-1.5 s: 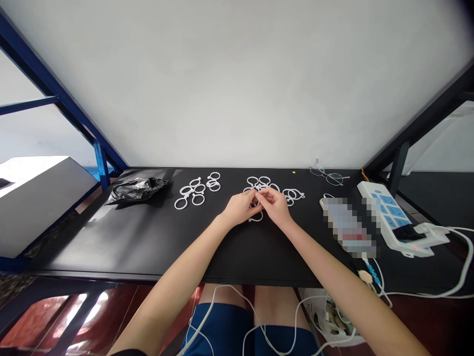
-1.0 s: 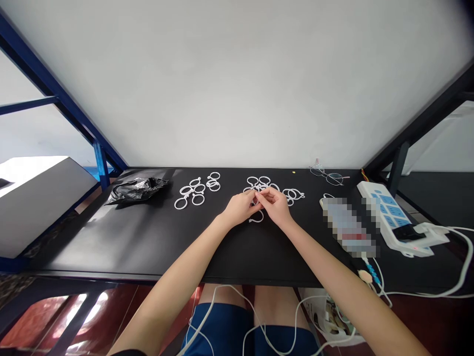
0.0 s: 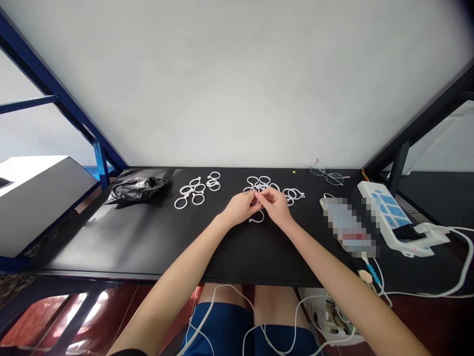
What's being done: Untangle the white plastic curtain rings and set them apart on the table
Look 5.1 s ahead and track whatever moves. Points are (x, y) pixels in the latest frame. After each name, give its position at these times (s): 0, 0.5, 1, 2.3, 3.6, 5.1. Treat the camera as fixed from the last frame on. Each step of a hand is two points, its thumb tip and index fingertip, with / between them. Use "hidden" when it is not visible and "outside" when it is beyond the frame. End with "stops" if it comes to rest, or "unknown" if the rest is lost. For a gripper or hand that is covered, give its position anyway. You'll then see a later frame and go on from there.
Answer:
left hand: (262, 203)/(256, 205) (262, 203)/(256, 205) (262, 203)/(256, 205) (263, 202)/(255, 207) (261, 209)/(254, 209) (257, 209)/(256, 215)
right hand: (258, 194)/(259, 200) (258, 194)/(259, 200) (258, 194)/(259, 201) (257, 194)/(260, 202) (253, 200)/(257, 202) (251, 203)/(260, 203)

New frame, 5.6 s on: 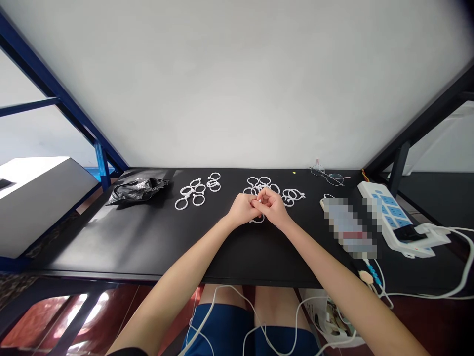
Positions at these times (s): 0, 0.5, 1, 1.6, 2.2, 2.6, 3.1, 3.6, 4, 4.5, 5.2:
white plastic curtain ring: (253, 201) (250, 194) (224, 184) (220, 186) (219, 186) (219, 186) (221, 187) stops
left hand: (258, 208)/(256, 214) (261, 197)/(253, 198) (234, 176)/(231, 185) (219, 181)/(220, 181) (219, 181)/(221, 179) (219, 183)/(221, 178) (221, 184)/(221, 179) (223, 187)/(222, 180) (223, 185)/(223, 180) (222, 185)/(221, 182) (223, 182)/(217, 178)
right hand: (251, 202)/(260, 202) (258, 192)/(261, 195) (257, 198)/(258, 198) (256, 201)/(256, 200) (256, 201)/(254, 200) (255, 202)/(254, 201) (255, 202)/(253, 202) stops

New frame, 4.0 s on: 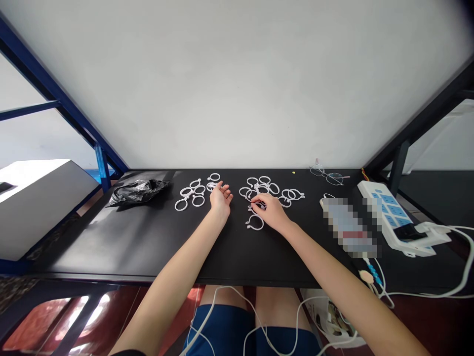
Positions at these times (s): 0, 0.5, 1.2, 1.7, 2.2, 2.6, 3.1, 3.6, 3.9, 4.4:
left hand: (222, 186)/(222, 181) (221, 186)/(221, 183) (223, 182)/(217, 179) (245, 185)/(248, 183) (256, 195)/(259, 194) (255, 195)/(257, 193) (256, 198)/(261, 198) (255, 198)/(261, 199) (255, 199)/(261, 200) (254, 199)/(258, 201)

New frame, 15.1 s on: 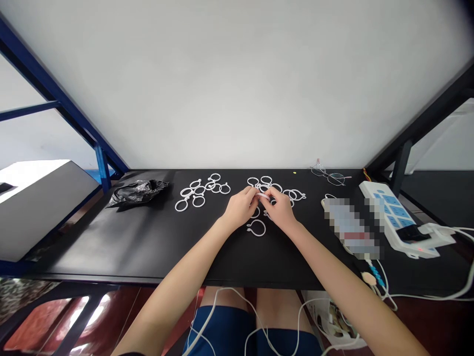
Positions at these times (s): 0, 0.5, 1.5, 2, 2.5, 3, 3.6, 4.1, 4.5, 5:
white plastic curtain ring: (263, 196) (263, 194) (261, 195) (258, 200) (258, 198) (257, 199) (255, 202) stops
right hand: (262, 196)/(266, 202) (263, 193)/(260, 198) (259, 196)/(260, 199) (257, 196)/(258, 198) (257, 197)/(257, 198) (256, 199)/(256, 199) (255, 201)/(256, 199) (255, 201)/(255, 200) stops

